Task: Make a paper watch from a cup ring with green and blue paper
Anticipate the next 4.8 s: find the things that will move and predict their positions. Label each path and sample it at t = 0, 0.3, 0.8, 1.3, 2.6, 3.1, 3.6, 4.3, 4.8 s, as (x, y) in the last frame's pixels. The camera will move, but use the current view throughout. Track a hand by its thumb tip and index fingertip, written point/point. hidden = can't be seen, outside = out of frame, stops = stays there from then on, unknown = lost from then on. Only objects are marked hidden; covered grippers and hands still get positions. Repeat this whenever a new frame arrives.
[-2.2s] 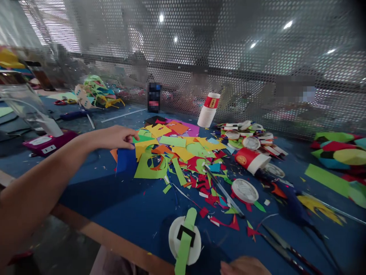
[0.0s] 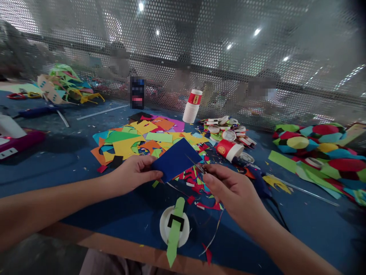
blue paper sheet: (176, 160) (179, 165) (180, 168) (181, 169) (181, 187) (181, 184) (163, 160) stops
black-handled scissors: (204, 170) (202, 172) (204, 176) (204, 176) (204, 178) (200, 173) (209, 169) (225, 164) (222, 161)
left hand: (168, 177)/(162, 178) (166, 182)/(164, 182) (166, 185)/(164, 186) (166, 186)/(165, 188) (165, 194)/(161, 201) (166, 192)/(163, 197) (155, 160)/(156, 147) (192, 177)/(193, 169) (198, 147)/(193, 145)
right hand: (198, 173)/(196, 182) (195, 177)/(191, 181) (196, 183)/(192, 183) (197, 181)/(196, 186) (193, 188)/(193, 193) (196, 180)/(207, 203) (209, 171)/(202, 183) (218, 161)/(218, 176) (217, 165)/(213, 176)

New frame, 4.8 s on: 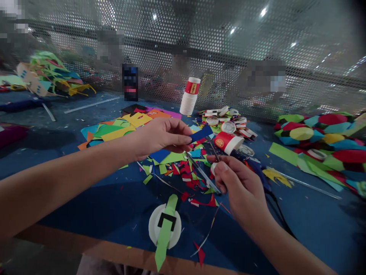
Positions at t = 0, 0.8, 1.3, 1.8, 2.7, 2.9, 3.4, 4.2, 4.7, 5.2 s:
black-handled scissors: (216, 157) (213, 164) (214, 161) (213, 156) (204, 157) (203, 159) (202, 160) (205, 175) (207, 175) (258, 209)
small blue paper piece: (197, 137) (193, 150) hidden hidden (167, 232) (167, 228) (165, 229) (168, 224) stops
left hand: (193, 141)/(187, 138) (200, 160)/(187, 146) (201, 160)/(190, 140) (173, 154)/(175, 153) (160, 219)/(169, 222) (157, 216)/(168, 214) (160, 206)/(165, 218) (161, 218)/(163, 229) (162, 218)/(160, 230) (163, 273)/(161, 238)
right hand: (212, 160)/(209, 171) (207, 166)/(202, 169) (209, 163)/(201, 170) (207, 158)/(205, 165) (199, 163)/(199, 168) (197, 166)/(198, 172) (198, 168)/(196, 168) (199, 181)/(206, 182) (204, 178)/(210, 181) (252, 206)/(254, 194)

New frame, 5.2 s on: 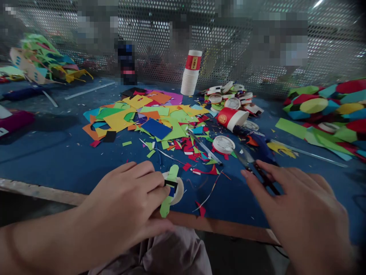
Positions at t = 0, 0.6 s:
black-handled scissors: (259, 173) (263, 190)
left hand: (169, 226)/(166, 199) (170, 190)/(164, 197)
right hand: (252, 169)/(256, 161) (258, 186)/(263, 179)

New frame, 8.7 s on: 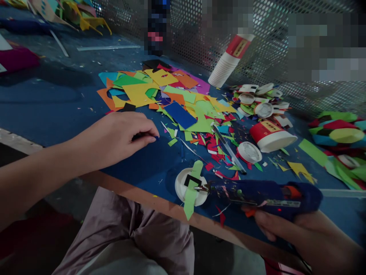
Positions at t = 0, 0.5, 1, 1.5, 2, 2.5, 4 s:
small blue paper piece: (157, 138) (157, 138) (156, 139) (156, 138) (139, 139) (139, 139) hidden
blue hot glue gun: hidden hidden (276, 199) (286, 196) (273, 198) (274, 195) hidden
left hand: (154, 132)/(154, 138) (154, 134)/(154, 139) (154, 133)/(154, 138) (154, 134)/(155, 138) (152, 134)/(149, 143) (175, 226)/(188, 210) (180, 212)/(190, 204)

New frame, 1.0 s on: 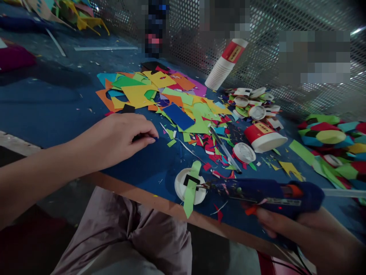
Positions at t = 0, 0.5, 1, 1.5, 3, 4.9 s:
small blue paper piece: (156, 140) (156, 139) (140, 140) (140, 140) hidden (134, 126)
blue hot glue gun: (269, 195) (278, 192) (266, 194) (267, 191) hidden (299, 178)
left hand: (154, 134)/(154, 140) (154, 135)/(154, 140) (152, 135)/(149, 144) (176, 224)/(188, 208) (180, 211)/(190, 203) (137, 131)/(137, 129)
right hand: (244, 205)/(275, 231) (249, 208)/(258, 203) (237, 205)/(260, 217) (238, 204)/(264, 217) unknown

